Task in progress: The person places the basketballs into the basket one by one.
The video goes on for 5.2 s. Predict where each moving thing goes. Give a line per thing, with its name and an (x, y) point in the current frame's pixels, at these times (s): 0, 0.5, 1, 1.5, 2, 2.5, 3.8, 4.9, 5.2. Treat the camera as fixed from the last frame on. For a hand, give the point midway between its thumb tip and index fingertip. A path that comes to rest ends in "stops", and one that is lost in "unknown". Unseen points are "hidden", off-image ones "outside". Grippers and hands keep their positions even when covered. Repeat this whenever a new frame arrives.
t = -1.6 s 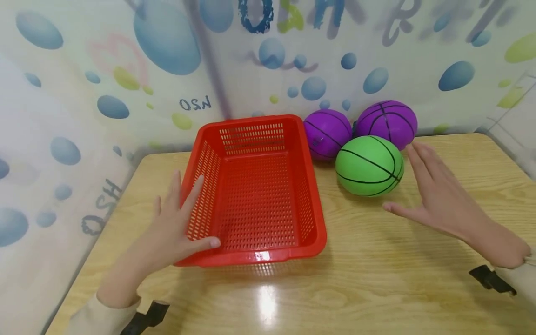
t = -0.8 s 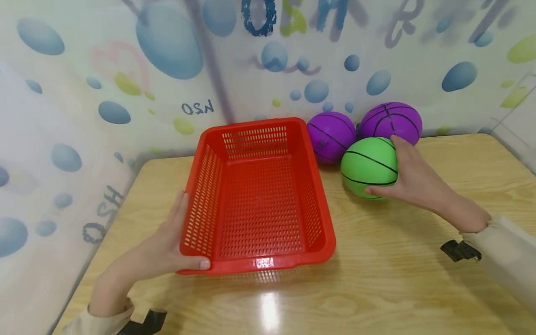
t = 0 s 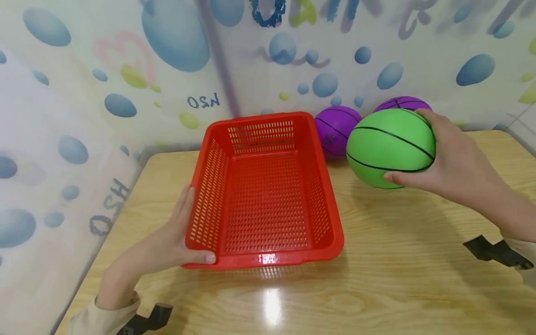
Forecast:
green basketball: (392, 149) (371, 143) (335, 153) (294, 182) (277, 210) (280, 215) stops
right hand: (395, 148) (373, 141) (338, 151) (296, 177) (275, 205) (277, 207) (361, 122) (344, 134) (340, 132)

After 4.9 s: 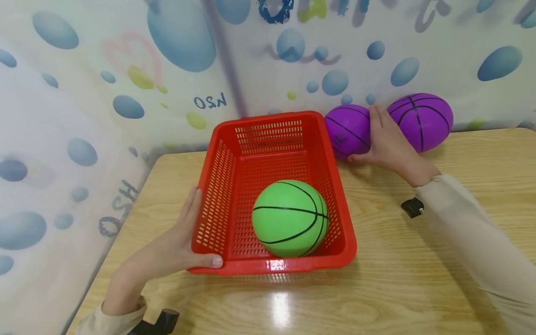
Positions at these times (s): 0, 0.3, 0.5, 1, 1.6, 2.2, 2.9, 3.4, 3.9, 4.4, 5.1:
small purple basketball: (349, 131) (348, 131) (347, 130) (352, 118) (346, 99) (301, 110) (281, 142) (283, 153) (252, 154) stops
right hand: (356, 133) (351, 131) (349, 130) (354, 117) (350, 97) (306, 107) (281, 137) (279, 146) (284, 133) (355, 89) (403, 100)

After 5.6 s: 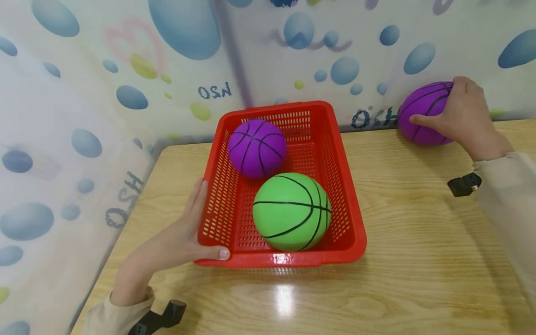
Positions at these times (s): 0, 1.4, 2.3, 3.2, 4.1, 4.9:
large purple basketball: (434, 114) (434, 115) (431, 115) (413, 107) (384, 97) (349, 98)
right hand: (432, 100) (428, 110) (427, 110) (411, 102) (381, 97) (347, 99)

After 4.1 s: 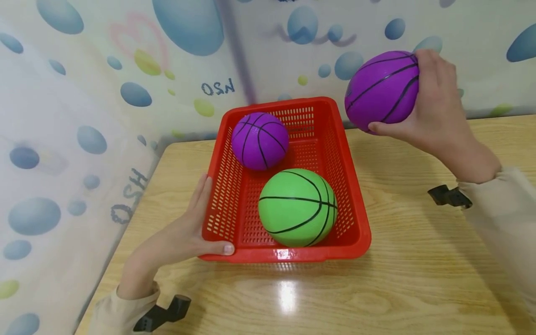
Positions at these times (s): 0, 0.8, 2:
large purple basketball: (388, 92) (351, 93) (306, 121)
right hand: (386, 92) (350, 94) (307, 115)

